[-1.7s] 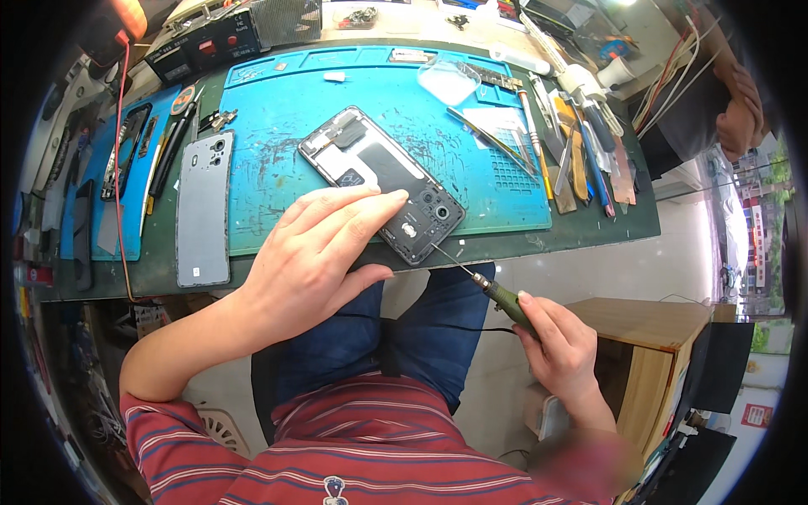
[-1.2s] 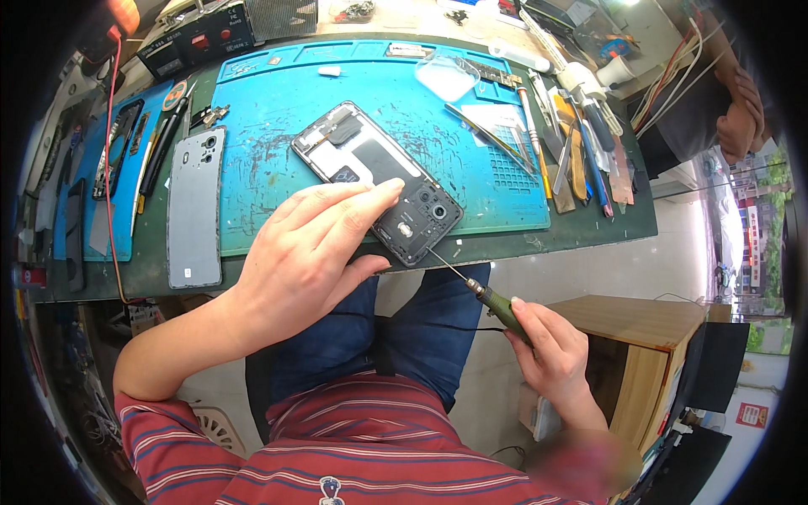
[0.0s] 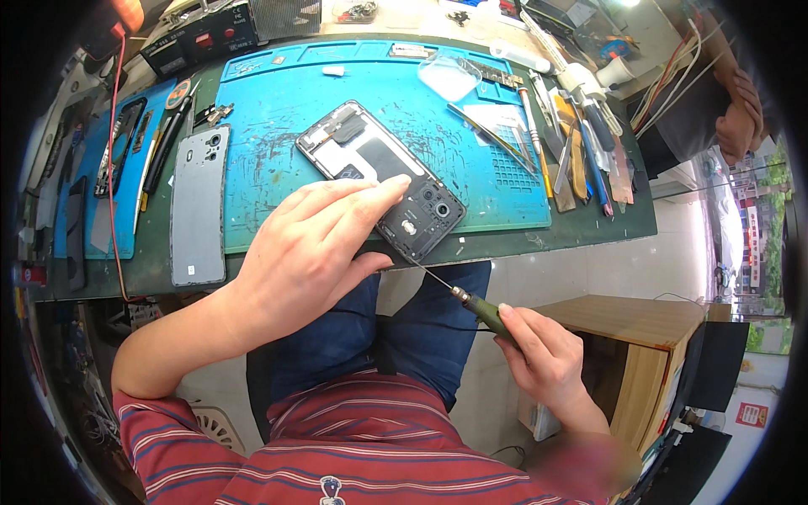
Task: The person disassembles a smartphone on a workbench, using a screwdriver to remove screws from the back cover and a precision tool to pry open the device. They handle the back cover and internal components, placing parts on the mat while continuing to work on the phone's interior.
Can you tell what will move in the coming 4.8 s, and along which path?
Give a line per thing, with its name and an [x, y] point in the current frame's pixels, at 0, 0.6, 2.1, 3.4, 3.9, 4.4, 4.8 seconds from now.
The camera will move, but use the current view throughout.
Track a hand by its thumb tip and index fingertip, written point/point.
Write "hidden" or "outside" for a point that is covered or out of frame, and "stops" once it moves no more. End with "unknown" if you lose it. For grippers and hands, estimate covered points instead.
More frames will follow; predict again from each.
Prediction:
opened black smartphone: [381, 178] [382, 176] [364, 178] [366, 207] stops
green corded rotary tool: [487, 314] [498, 337] [545, 330] [516, 268] [499, 277] [492, 285] [486, 292]
left hand: [366, 260]/[403, 181] [394, 305]/[417, 292] [371, 161]/[365, 142] [311, 293]/[343, 239] [304, 292]/[339, 239] [308, 290]/[340, 221] [308, 294]/[342, 216]
right hand: [502, 338]/[501, 307] [507, 351]/[511, 329] [546, 346]/[560, 324] [520, 298]/[527, 260] [506, 309]/[510, 269] unknown

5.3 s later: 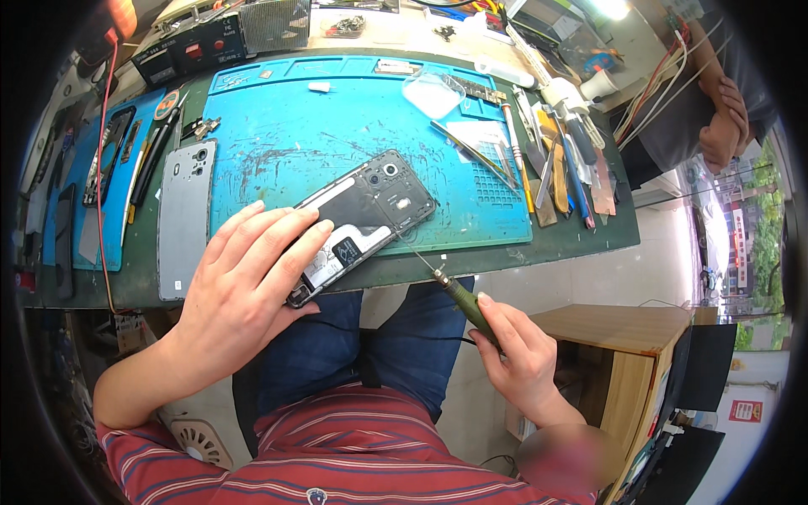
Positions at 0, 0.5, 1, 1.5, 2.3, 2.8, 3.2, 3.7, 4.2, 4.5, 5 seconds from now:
opened black smartphone: [350, 223] [350, 223] [350, 224] [350, 224] [349, 225] [349, 226] [342, 228] [342, 228] [342, 228] [348, 225] [365, 231]
green corded rotary tool: [467, 304] [457, 310] [446, 313] [430, 325] [413, 340] [414, 336] [406, 374] [480, 374] [437, 346] [454, 337] [484, 323]
left hand: [295, 313]/[324, 227] [296, 313]/[324, 225] [298, 314]/[324, 223] [299, 314]/[325, 219] [299, 312]/[326, 213] [306, 311]/[326, 212] [303, 359]/[303, 346] [222, 379]/[185, 365] [283, 367]/[283, 262] [288, 298]/[315, 226] [316, 288]/[342, 245]
right hand: [476, 332]/[480, 295] [469, 338]/[469, 302] [460, 342]/[458, 309] [446, 350]/[442, 321] [433, 364]/[425, 335] [428, 362]/[425, 333] [425, 390]/[414, 367] [473, 400]/[472, 359] [448, 369]/[444, 338] [458, 363]/[461, 330] [483, 352]/[497, 315]

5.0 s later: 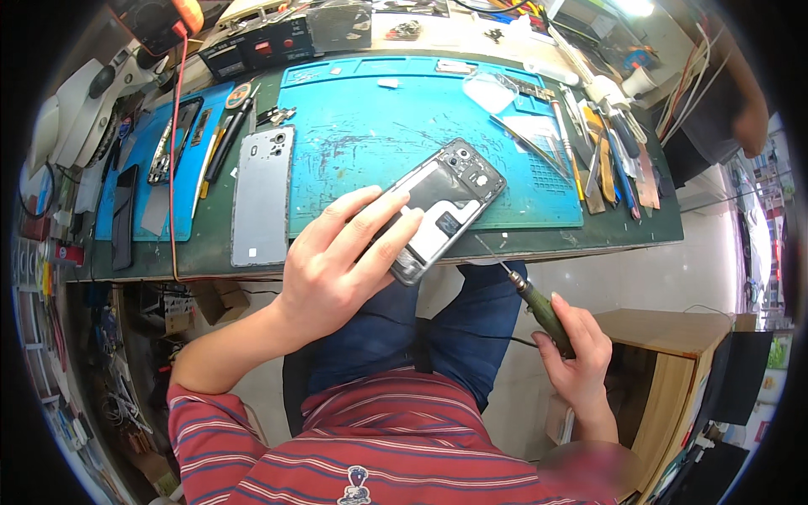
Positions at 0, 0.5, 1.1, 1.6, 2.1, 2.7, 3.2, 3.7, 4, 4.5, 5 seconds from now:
opened black smartphone: [434, 208] [429, 179] [426, 188] [426, 188] [426, 188] [427, 187] [427, 187] [426, 187] [436, 184] [424, 171] [415, 189]
green corded rotary tool: [538, 304] [559, 295] [538, 290] [534, 292] [536, 296] [535, 301] [520, 317] [538, 314] [557, 307] [579, 290] [553, 281]
left hand: [385, 263]/[413, 220] [392, 224]/[424, 196] [387, 280]/[428, 229] [387, 279]/[425, 230] [388, 279]/[427, 230] [393, 278]/[428, 230] [392, 279]/[428, 227] [399, 205]/[454, 200] [409, 199]/[458, 195] [409, 194]/[444, 168] [369, 248]/[429, 201]
right hand: [536, 335]/[550, 295] [552, 326]/[571, 287] [553, 313]/[551, 281] [553, 315]/[547, 283] [554, 318]/[549, 288] [553, 322]/[547, 293] [539, 335]/[532, 309] [544, 334]/[549, 305] [558, 328]/[571, 299] [574, 313]/[592, 281] [555, 303]/[563, 267]

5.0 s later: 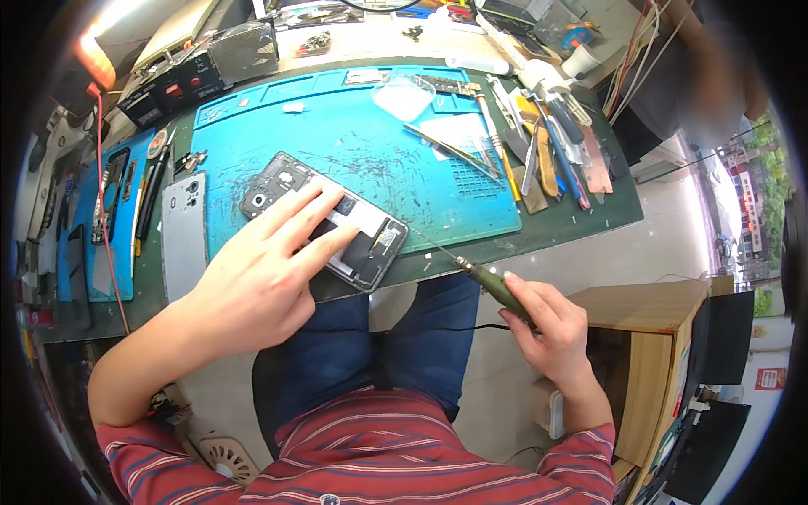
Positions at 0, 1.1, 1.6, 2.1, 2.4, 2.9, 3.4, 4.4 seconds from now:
opened black smartphone: [324, 221] [322, 222] [319, 222] [325, 223] [323, 224] [325, 220] [307, 227] [307, 227]
green corded rotary tool: [497, 289] [523, 282] [503, 299] [490, 311] [485, 319] [478, 325] [483, 337] [464, 362]
left hand: [295, 285]/[346, 228] [347, 303]/[371, 224] [344, 305]/[368, 225] [338, 304]/[364, 221] [336, 306]/[361, 223] [339, 307]/[364, 220] [369, 354]/[380, 316] [226, 379]/[208, 383]
right hand: [505, 310]/[506, 275] [525, 307]/[522, 274] [508, 321]/[504, 292] [499, 329]/[492, 301] [492, 336]/[486, 309] [484, 341]/[479, 316] [486, 352]/[485, 327] [470, 371]/[462, 354]

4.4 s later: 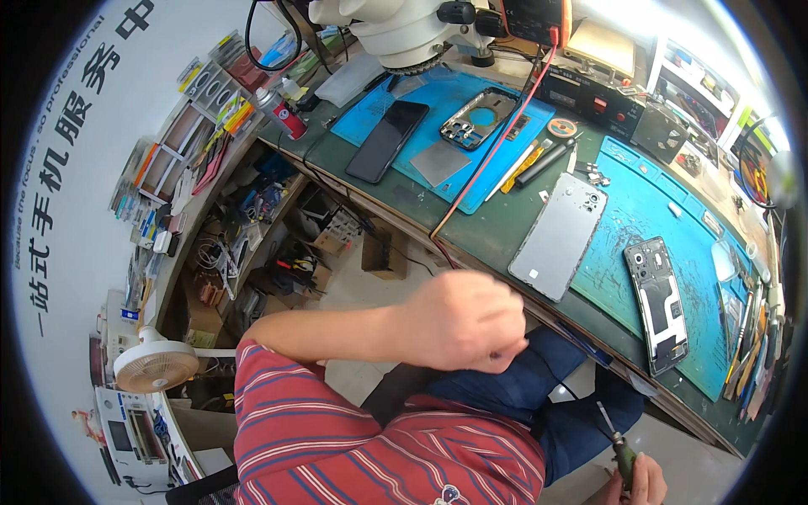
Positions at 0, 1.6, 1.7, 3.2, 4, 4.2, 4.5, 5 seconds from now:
green corded rotary tool: [626, 462] [682, 420] [682, 418] [670, 422] [678, 424] [669, 422] [655, 424] [649, 420]
left hand: [506, 345]/[492, 335] [654, 303]/[668, 271] [656, 302]/[672, 272] [654, 312]/[672, 315] [652, 311]/[671, 314] [649, 304]/[669, 312] [653, 285]/[674, 300] [637, 259]/[655, 272]
right hand: [619, 471]/[635, 455] [667, 445]/[694, 418] [668, 444]/[695, 416] [660, 447]/[684, 417] [665, 444]/[690, 419] [659, 444]/[682, 418] [644, 448]/[669, 420] [635, 445]/[662, 417]

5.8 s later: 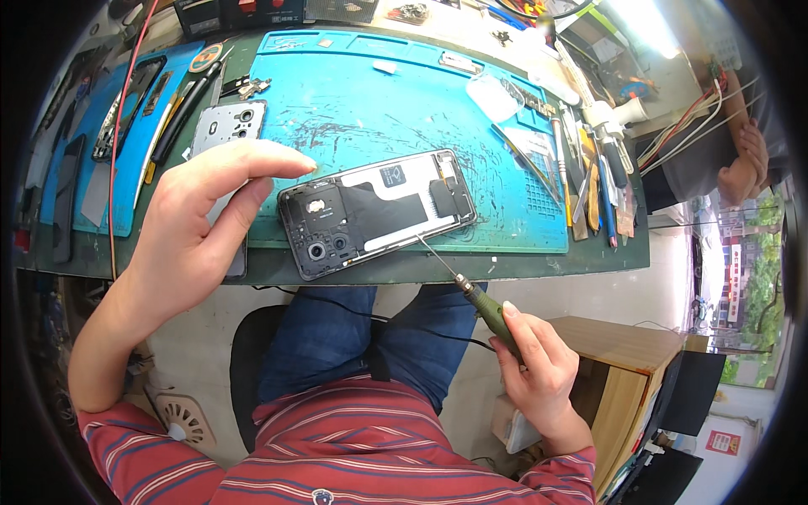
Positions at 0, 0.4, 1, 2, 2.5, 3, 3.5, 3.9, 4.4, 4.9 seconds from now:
opened black smartphone: [376, 212] [376, 213] [379, 212] [381, 213] [399, 200] stops
green corded rotary tool: [490, 312] [487, 312] [470, 317] [484, 319] [522, 315] [545, 320] [545, 328] [546, 330] [544, 333] [572, 308]
left hand: [259, 188]/[297, 170] [273, 215]/[303, 189] [303, 242]/[336, 214] [315, 240]/[345, 214] [370, 246]/[375, 237] [389, 252]/[411, 237] [396, 223]/[428, 207] [387, 220]/[436, 201] [386, 216]/[432, 189] [367, 192]/[405, 158]
right hand: [496, 341]/[504, 305] [494, 341]/[501, 305] [482, 346]/[484, 313] [487, 344]/[497, 311] [515, 341]/[538, 308] [528, 348]/[558, 317] [531, 351]/[562, 322] [532, 353]/[561, 325] [530, 358]/[560, 332] [547, 337]/[586, 298]

